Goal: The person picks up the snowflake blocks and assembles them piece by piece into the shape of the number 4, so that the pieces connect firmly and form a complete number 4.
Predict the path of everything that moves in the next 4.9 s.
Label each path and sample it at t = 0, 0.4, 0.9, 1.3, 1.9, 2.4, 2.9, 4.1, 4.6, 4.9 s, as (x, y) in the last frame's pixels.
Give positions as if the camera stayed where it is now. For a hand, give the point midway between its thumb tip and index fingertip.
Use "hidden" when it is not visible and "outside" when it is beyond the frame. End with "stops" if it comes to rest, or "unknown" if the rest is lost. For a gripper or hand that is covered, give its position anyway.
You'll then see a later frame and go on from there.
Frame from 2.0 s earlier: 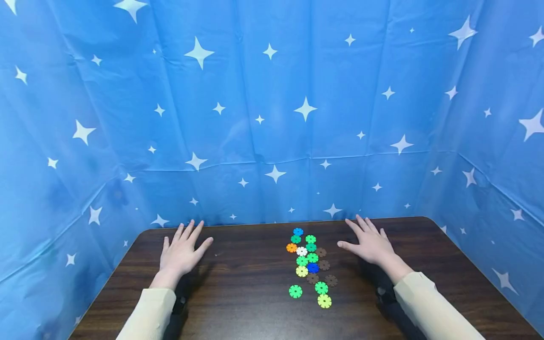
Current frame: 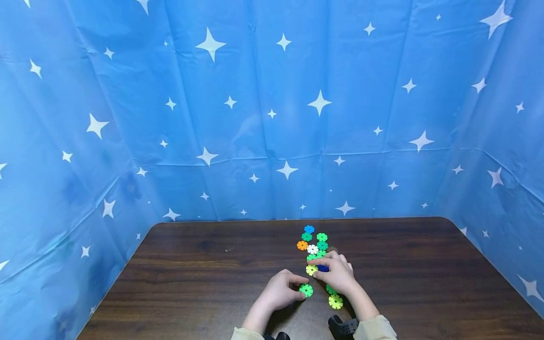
green snowflake block: (306, 291) (304, 291) (298, 283) (282, 260) (283, 253) (287, 254) (287, 254) (285, 266) (282, 265) (280, 263)
yellow snowflake block: (311, 270) (313, 271) (315, 271) (313, 253) (304, 248) (298, 251) (296, 252) (292, 258) (290, 256) (288, 255)
left hand: (299, 280) (298, 283) (291, 273) (277, 251) (276, 249) (277, 248) (278, 249) (287, 249) stops
right hand: (301, 261) (301, 262) (306, 260) (304, 243) (298, 239) (294, 242) (292, 242) (288, 248) (297, 245) (310, 252)

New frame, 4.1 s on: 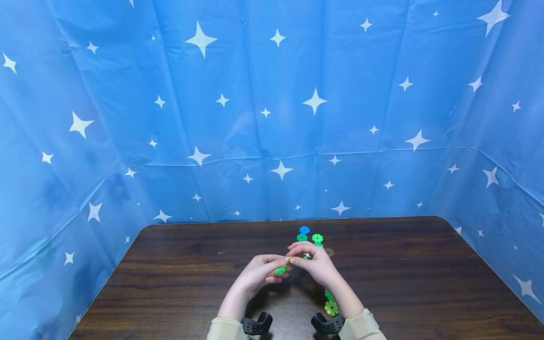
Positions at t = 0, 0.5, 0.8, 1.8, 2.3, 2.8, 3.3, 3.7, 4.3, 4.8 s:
green snowflake block: (280, 269) (276, 267) (275, 266) (275, 265) (274, 265) (275, 265) (273, 259) stops
yellow snowflake block: (332, 308) (332, 308) (332, 308) (332, 308) (322, 268) (298, 246) (293, 252) (292, 251) (290, 256) (288, 257)
right hand: (283, 250) (292, 246) (305, 253) (319, 298) (310, 257) (290, 237) (286, 240) (285, 241) (284, 246) (282, 246)

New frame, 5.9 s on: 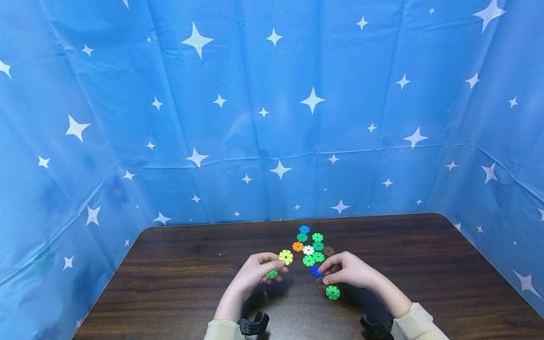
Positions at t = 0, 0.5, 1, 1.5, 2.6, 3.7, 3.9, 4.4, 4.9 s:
green snowflake block: (332, 293) (333, 292) (332, 292) (331, 292) (321, 263) (294, 247) (293, 249) stops
right hand: (312, 268) (324, 283) (322, 284) (321, 284) (312, 254) (288, 238) stops

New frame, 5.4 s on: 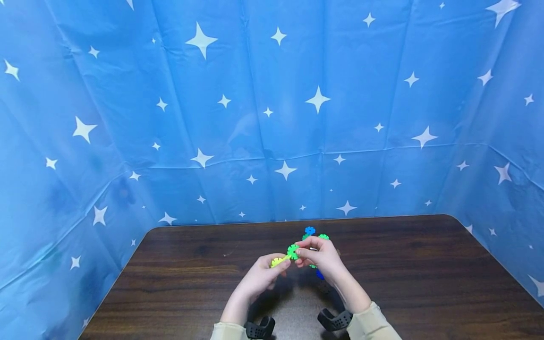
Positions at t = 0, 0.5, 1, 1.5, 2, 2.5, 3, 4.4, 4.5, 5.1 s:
right hand: (288, 243) (287, 242) (288, 243) (289, 242) (289, 244) (290, 242) (287, 244) (334, 272) stops

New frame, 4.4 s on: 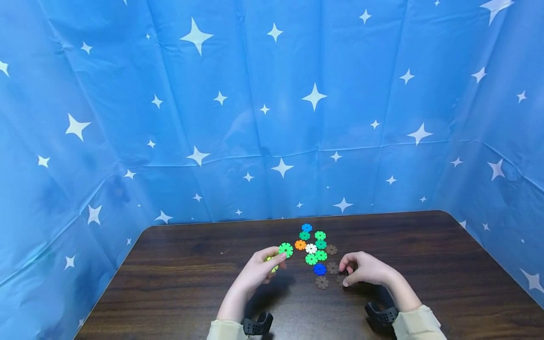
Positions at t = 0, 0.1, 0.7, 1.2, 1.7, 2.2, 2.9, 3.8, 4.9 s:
brown snowflake block: (342, 280) (342, 280) (342, 281) (343, 280) (341, 275) (317, 248) (301, 238) (295, 243) (293, 246)
right hand: (331, 269) (330, 271) (331, 273) (333, 270) (330, 264) (309, 240) (293, 230) (289, 236) (289, 239)

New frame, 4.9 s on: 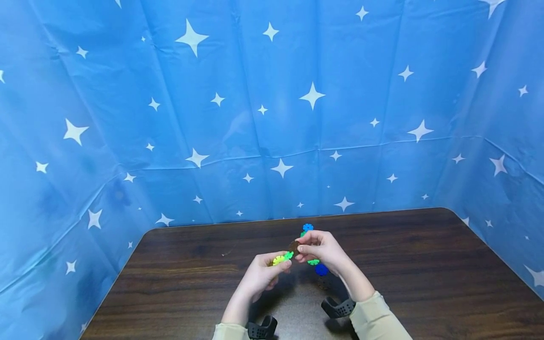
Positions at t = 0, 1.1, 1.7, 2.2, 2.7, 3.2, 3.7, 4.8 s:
yellow snowflake block: (277, 261) (277, 278) (273, 279) stops
yellow snowflake block: (282, 259) (282, 270) (278, 270) stops
brown snowflake block: (294, 246) (289, 249) stops
brown snowflake block: (333, 268) (333, 268) (333, 268) (333, 268) (333, 268) (333, 268) (334, 269) (315, 240)
right hand: (289, 240) (284, 241) (296, 238) (320, 253) (322, 259) (322, 260) (324, 262) (306, 231)

